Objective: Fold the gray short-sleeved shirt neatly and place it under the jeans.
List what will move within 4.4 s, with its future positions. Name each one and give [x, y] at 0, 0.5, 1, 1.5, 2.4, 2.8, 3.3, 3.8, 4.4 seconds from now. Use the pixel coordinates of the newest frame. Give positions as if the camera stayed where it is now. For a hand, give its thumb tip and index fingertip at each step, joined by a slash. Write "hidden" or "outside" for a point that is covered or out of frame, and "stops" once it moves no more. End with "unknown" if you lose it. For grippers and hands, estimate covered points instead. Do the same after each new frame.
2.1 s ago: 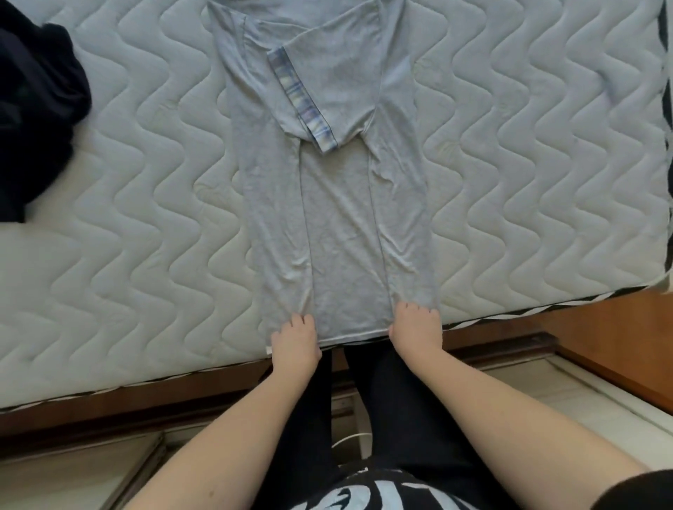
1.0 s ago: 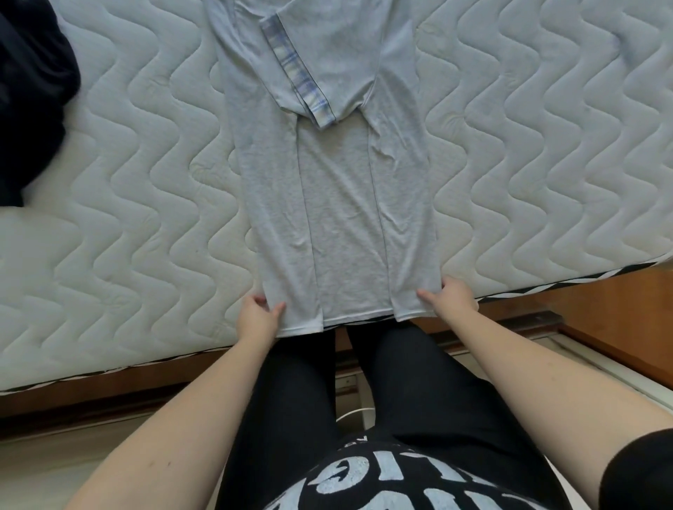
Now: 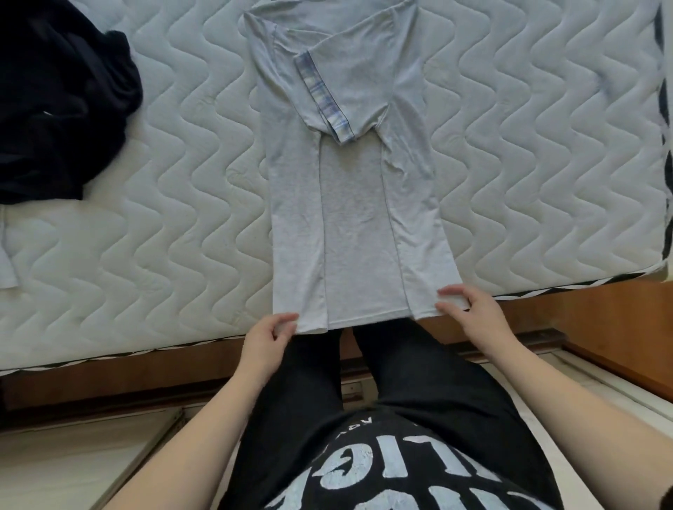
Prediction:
gray polo shirt with plaid collar: [351, 163] [350, 163] [354, 157] [373, 175] [367, 226] [385, 159] [355, 138] [349, 155] [348, 152]
left hand: [294, 326]/[299, 318] [286, 323]/[281, 318] [274, 331]/[296, 312] [293, 347]/[306, 336] [305, 338]/[301, 326] [319, 226]/[317, 212] [296, 73]/[294, 73] [294, 65]/[289, 71] [298, 59]/[289, 60]
right hand: [434, 304]/[437, 295] [449, 303]/[449, 295] [466, 297]/[442, 283] [466, 302]/[467, 293] [482, 313]/[480, 302] [485, 198]/[481, 190] [425, 76]/[424, 69] [396, 60]/[398, 60] [394, 52]/[396, 53]

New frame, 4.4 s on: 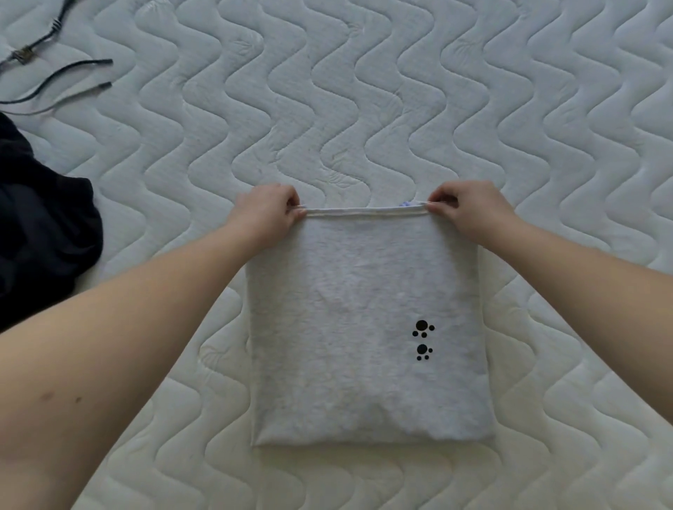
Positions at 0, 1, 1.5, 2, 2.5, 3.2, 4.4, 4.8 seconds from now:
gray polo shirt with plaid collar: [368, 324] [369, 326] [383, 262] [438, 99] [387, 287] [388, 287] [389, 283] [387, 281]
left hand: [304, 207]/[293, 205] [286, 258]/[276, 248] [276, 201]/[273, 188] [236, 141]/[221, 148] [293, 388]/[302, 380] [317, 313]/[296, 293] [363, 341]/[358, 344] [363, 326]/[353, 311]
right hand: [430, 203]/[431, 202] [442, 250]/[450, 241] [499, 192]/[515, 188] [611, 141]/[617, 143] [490, 381]/[481, 366] [461, 309]/[486, 291] [417, 333]/[408, 329] [416, 324]/[423, 302]

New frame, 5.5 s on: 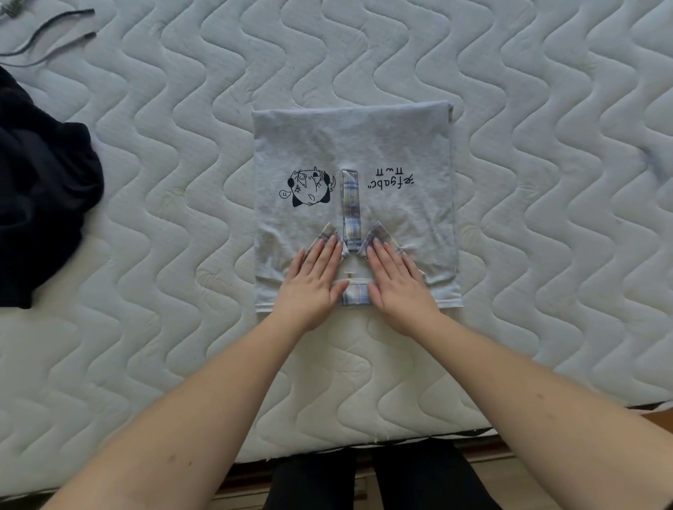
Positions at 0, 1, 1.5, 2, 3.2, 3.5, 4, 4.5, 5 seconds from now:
gray polo shirt with plaid collar: [355, 205] [355, 207] [353, 208] [330, 237] [293, 249] [297, 243] [298, 242] [286, 255] [310, 381]
left hand: [344, 280]/[336, 243] [270, 260]/[266, 268] [267, 282]/[269, 283] [211, 245]/[212, 246] [255, 328]/[257, 337] [285, 351]/[268, 342] [298, 352]/[299, 345] [282, 351]/[277, 337] [144, 457]/[170, 405]
right hand: [370, 282]/[372, 245] [440, 259]/[448, 265] [445, 280]/[451, 288] [366, 349]/[372, 356] [207, 214]/[204, 210] [212, 201]/[206, 173] [222, 207]/[227, 188] [239, 204]/[247, 190] [468, 304]/[464, 281]

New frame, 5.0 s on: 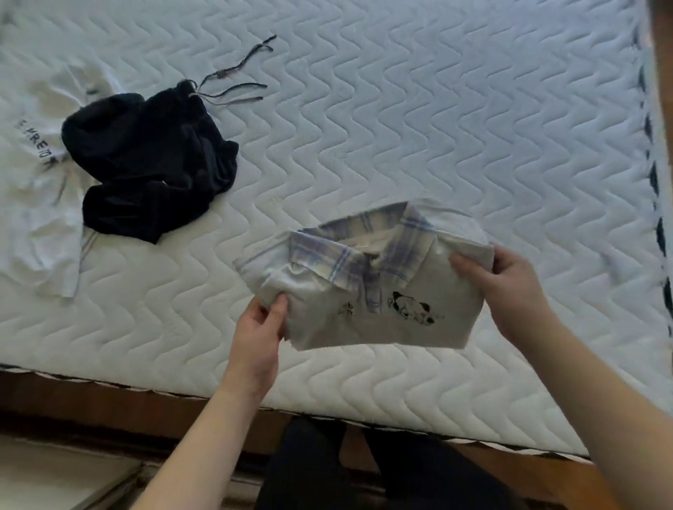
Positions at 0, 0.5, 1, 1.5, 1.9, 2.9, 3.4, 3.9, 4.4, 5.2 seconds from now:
gray polo shirt with plaid collar: [370, 282] [451, 420] outside outside outside outside outside outside outside outside
left hand: [284, 293]/[293, 282] [315, 304]/[329, 306] [512, 337]/[520, 350] outside outside outside outside outside outside outside
right hand: [452, 261]/[453, 255] outside/[610, 464] outside outside outside outside outside outside unknown

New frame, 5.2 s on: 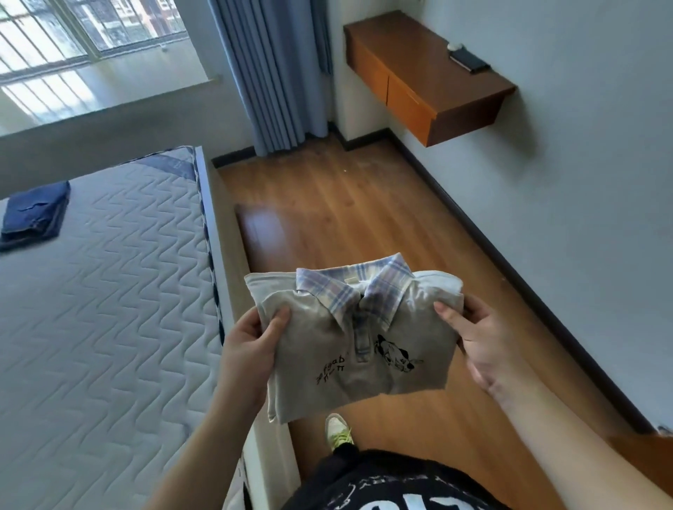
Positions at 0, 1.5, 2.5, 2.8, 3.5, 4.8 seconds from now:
gray polo shirt with plaid collar: [360, 339] [269, 87] [222, 46] [194, 54] [152, 63] [129, 130]
left hand: [286, 308]/[291, 305] [238, 93]/[237, 95] [196, 56]/[193, 60] [170, 66]/[166, 70] [132, 75]/[129, 75] [125, 148]/[125, 151]
right hand: [438, 303]/[434, 288] [293, 57]/[297, 70] [234, 27]/[230, 28] [203, 31]/[200, 34] [152, 44]/[152, 52] [127, 117]/[122, 119]

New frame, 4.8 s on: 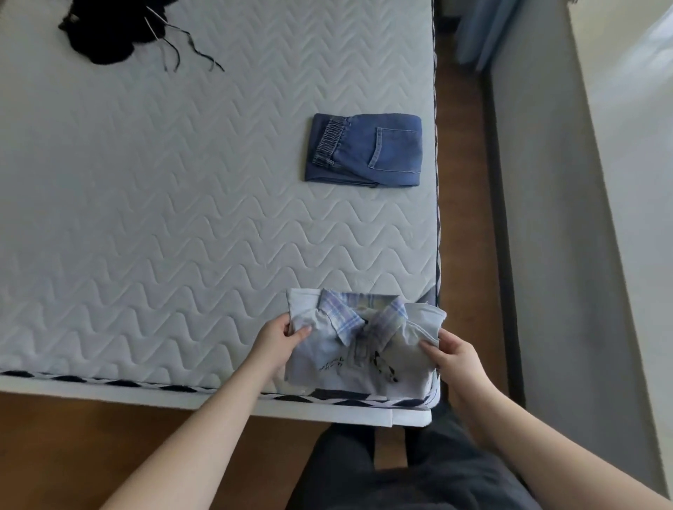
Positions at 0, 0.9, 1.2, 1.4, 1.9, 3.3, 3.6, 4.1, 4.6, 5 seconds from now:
gray polo shirt with plaid collar: [363, 345] [365, 256] [364, 237] [363, 244] [363, 243] [361, 246] stops
left hand: [311, 327]/[310, 324] [311, 225]/[313, 217] [314, 201]/[310, 191] [313, 213]/[308, 217] [319, 279]/[312, 276] [337, 261]/[326, 244] [333, 223]/[323, 205] [326, 216]/[319, 202] [317, 199]/[313, 198] [314, 202]/[309, 193]
right hand: [419, 344]/[415, 333] [417, 232]/[409, 217] [416, 208]/[412, 192] [411, 217]/[425, 212] [395, 283]/[408, 285] [392, 257]/[405, 239] [391, 227]/[402, 211] [407, 214]/[413, 202] [409, 204]/[414, 207] [415, 208]/[420, 198]

